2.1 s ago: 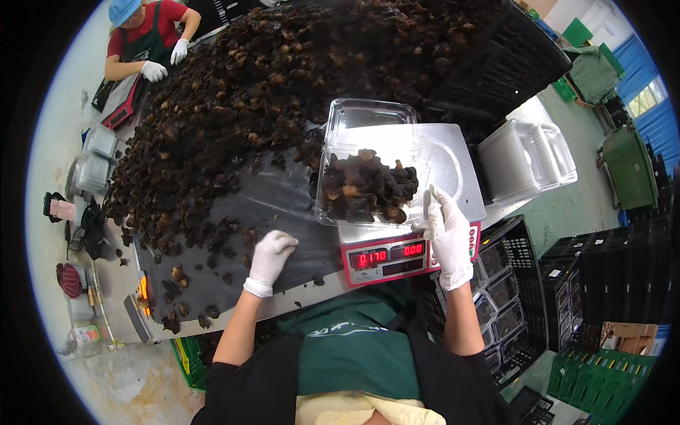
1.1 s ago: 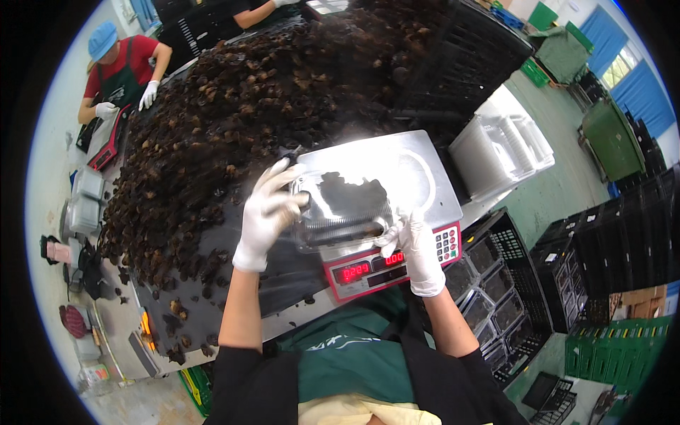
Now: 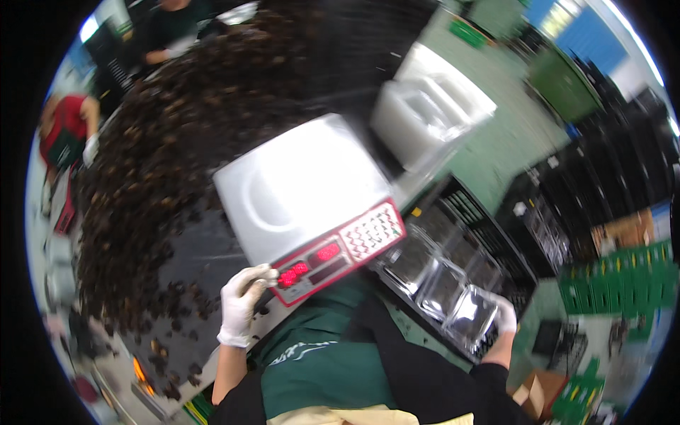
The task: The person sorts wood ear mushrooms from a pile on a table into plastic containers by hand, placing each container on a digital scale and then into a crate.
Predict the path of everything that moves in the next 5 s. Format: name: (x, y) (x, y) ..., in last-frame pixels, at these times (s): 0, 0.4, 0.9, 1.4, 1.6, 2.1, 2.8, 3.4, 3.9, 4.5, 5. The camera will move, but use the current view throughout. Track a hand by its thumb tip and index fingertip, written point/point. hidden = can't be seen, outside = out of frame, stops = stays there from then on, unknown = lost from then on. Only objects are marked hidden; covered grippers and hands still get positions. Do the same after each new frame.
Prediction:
left hand: (262, 282)/(267, 268) (310, 289)/(317, 277) (461, 330)/(474, 315) (442, 326)/(452, 329) (435, 327)/(464, 335) (399, 332)/(412, 312) (226, 196)/(216, 178) (120, 209)/(116, 204) (215, 250)/(206, 234) (203, 236)/(196, 221) (215, 218)/(206, 218)
right hand: (493, 298)/(486, 294) (492, 286)/(489, 291) (495, 145)/(492, 144) (528, 119)/(524, 113) (504, 86)/(500, 81) (422, 54)/(422, 41) (437, 127)/(446, 129) (437, 128)/(447, 126) (430, 129)/(439, 127) (426, 129)/(436, 131) (425, 129)/(434, 130)

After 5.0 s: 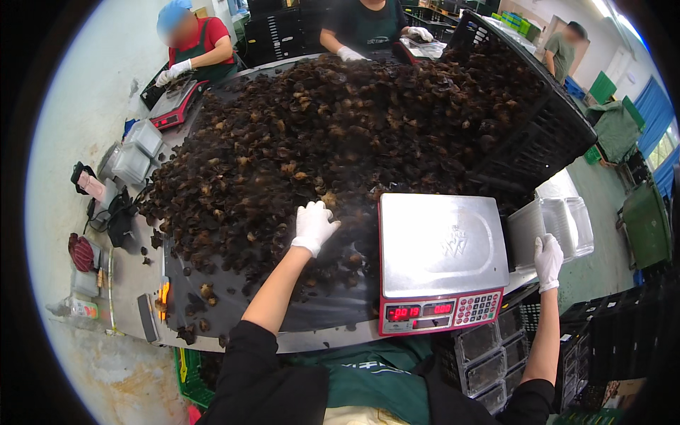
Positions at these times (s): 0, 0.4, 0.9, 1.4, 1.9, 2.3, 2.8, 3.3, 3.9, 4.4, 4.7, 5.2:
clear plastic clamshell container: hidden hidden hidden hidden (534, 232) (448, 241) (440, 241) (424, 235) (421, 235) (419, 232) (422, 235) (423, 240)
wood ear mushroom piece: (328, 200) (293, 241) hidden hidden hidden hidden hidden hidden hidden hidden hidden hidden
handful of wood ear mushrooms: hidden hidden hidden hidden hidden (328, 250) (355, 223) (422, 255) (422, 255) hidden hidden hidden
handful of wood ear mushrooms: hidden hidden hidden hidden hidden hidden hidden hidden (330, 233) (449, 254) stops
left hand: (338, 224)/(328, 219) (289, 243)/(286, 244) (252, 282)/(249, 261) (352, 253)/(357, 232) (317, 239)/(314, 211) (321, 260)/(324, 248) (360, 223)/(364, 218) (404, 234)/(407, 224) (331, 231)/(333, 220) (423, 270)/(442, 262) (387, 251)/(403, 224) (385, 272)/(387, 260)
right hand: (539, 239)/(544, 242) (540, 238)/(545, 242) (551, 236)/(550, 239) (554, 236)/(550, 245) (558, 259)/(549, 258) (487, 283)/(493, 273) (473, 270)/(473, 260) (465, 262)/(464, 251) (457, 270)/(461, 256) (455, 266)/(456, 246) (468, 267)/(470, 248) (456, 276)/(457, 271)

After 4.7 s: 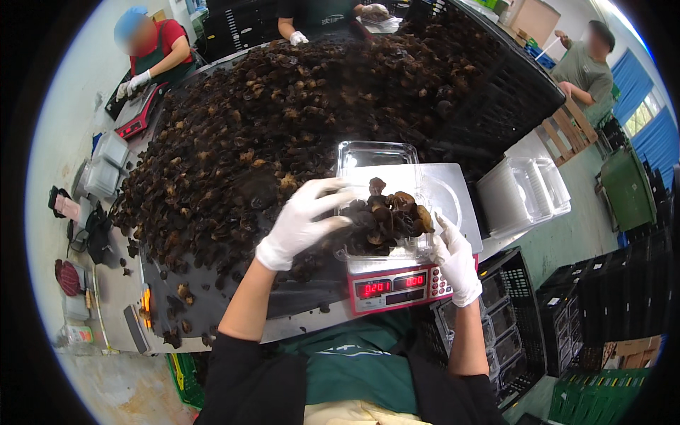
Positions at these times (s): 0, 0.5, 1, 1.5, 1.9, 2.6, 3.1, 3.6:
small wood ear mushroom piece: (376, 186) (376, 186) (376, 186) (376, 186) (376, 186) (419, 171) hidden hidden
left hand: (344, 227)/(356, 197) (346, 250)/(347, 236) (349, 202)/(354, 192) (384, 187)/(381, 183) (357, 217)/(362, 199) (353, 219)/(359, 197) (314, 261)/(342, 276) (334, 244)/(334, 223)
right hand: (435, 235)/(436, 216) (422, 246)/(424, 241) (442, 234)/(442, 213) (444, 229)/(448, 207) (434, 211)/(443, 195) (412, 161)/(414, 161) (392, 261)/(404, 220) (420, 252)/(423, 230)

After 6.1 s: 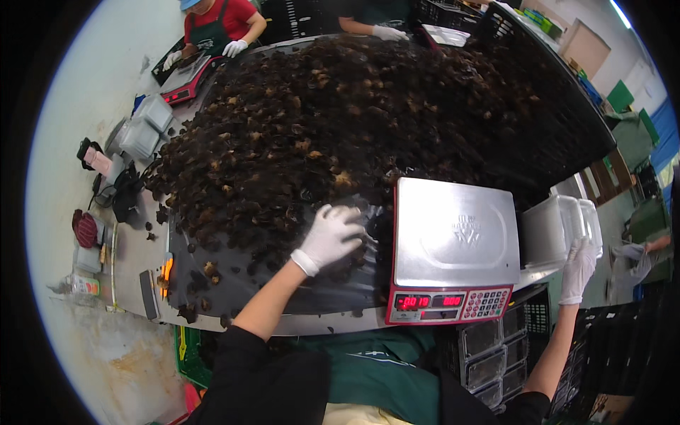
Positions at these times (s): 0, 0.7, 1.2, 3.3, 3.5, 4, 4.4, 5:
wood ear mushroom piece: hidden hidden hidden (466, 178) (466, 178) (459, 176) (459, 213) hidden
handful of wood ear mushrooms: hidden hidden hidden hidden hidden (291, 227) (282, 218) (437, 240)
left hand: (357, 250)/(361, 238) (364, 248)/(366, 220) (319, 217)/(318, 191) (264, 241)/(265, 236) (213, 289)/(214, 282) (291, 237)/(296, 209) (286, 226)/(289, 212) (433, 274)/(456, 248)
right hand: (577, 246)/(582, 242) (564, 238)/(562, 242) (565, 236)/(561, 241) (490, 256)/(487, 257) (496, 239)/(495, 237) (454, 171)/(462, 173) (458, 214)/(462, 207) (457, 253)/(468, 228)

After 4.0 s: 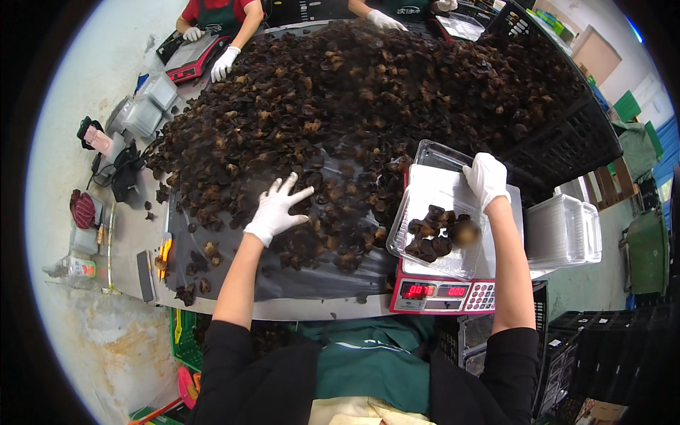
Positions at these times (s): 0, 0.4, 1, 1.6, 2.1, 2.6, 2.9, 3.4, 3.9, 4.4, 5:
clear plastic clamshell container: (438, 215) (438, 215) (443, 206) (440, 215) (440, 215) (440, 215) (450, 215) (435, 240) (528, 315) hidden hidden
wood ear mushroom piece: (474, 170) (475, 206) hidden hidden hidden hidden hidden hidden hidden hidden hidden
handful of wood ear mushrooms: (301, 207) (293, 198) (451, 230) (444, 229) (444, 229) (444, 229) (445, 232) (445, 244) (531, 316) hidden hidden
left hand: (300, 218)/(308, 189) (296, 205)/(300, 192) (445, 264)/(469, 240) (345, 232)/(353, 217) (414, 211)/(429, 192) (401, 172)/(403, 155) (410, 160)/(412, 135) (378, 251)/(377, 229) (419, 285)/(425, 266) (364, 238)/(368, 230) (302, 173)/(304, 156)
right hand: (469, 165)/(477, 167) (473, 207)/(477, 200) (469, 245)/(481, 222) (496, 256)/(501, 239) (489, 258)/(494, 243) (486, 261)/(490, 248) (483, 255)/(469, 244) (465, 279)/(471, 246) (557, 328)/(559, 312) (578, 286)/(578, 286) (566, 234)/(564, 242)

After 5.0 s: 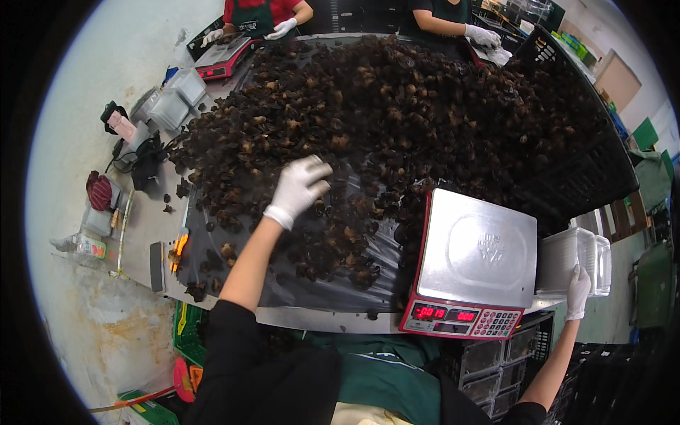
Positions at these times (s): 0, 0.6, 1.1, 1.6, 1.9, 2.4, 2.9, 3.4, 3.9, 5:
clear plastic clamshell container: hidden hidden (574, 260) (498, 250) (492, 254) (488, 251) (485, 248) (460, 229) (454, 238) (456, 238)
handful of wood ear mushrooms: hidden hidden hidden hidden hidden (353, 236) (340, 231) (473, 266) (453, 262) (453, 262)
left hand: (325, 186)/(328, 169) (378, 268)/(386, 250) (313, 187)/(313, 175) (337, 206)/(344, 192) (330, 234)/(341, 215) (358, 248)/(359, 218) (345, 237)/(351, 222) (464, 280)/(490, 266) (356, 222)/(359, 216) (251, 195)/(250, 176)
right hand: (577, 265)/(575, 272) (580, 269)/(576, 273) (587, 266)/(585, 272) (507, 304)/(507, 302) (506, 305)/(513, 296) (510, 298)/(522, 287) (502, 292)/(509, 281) (487, 270)/(488, 259) (498, 275)/(497, 264) (515, 278)/(516, 267)

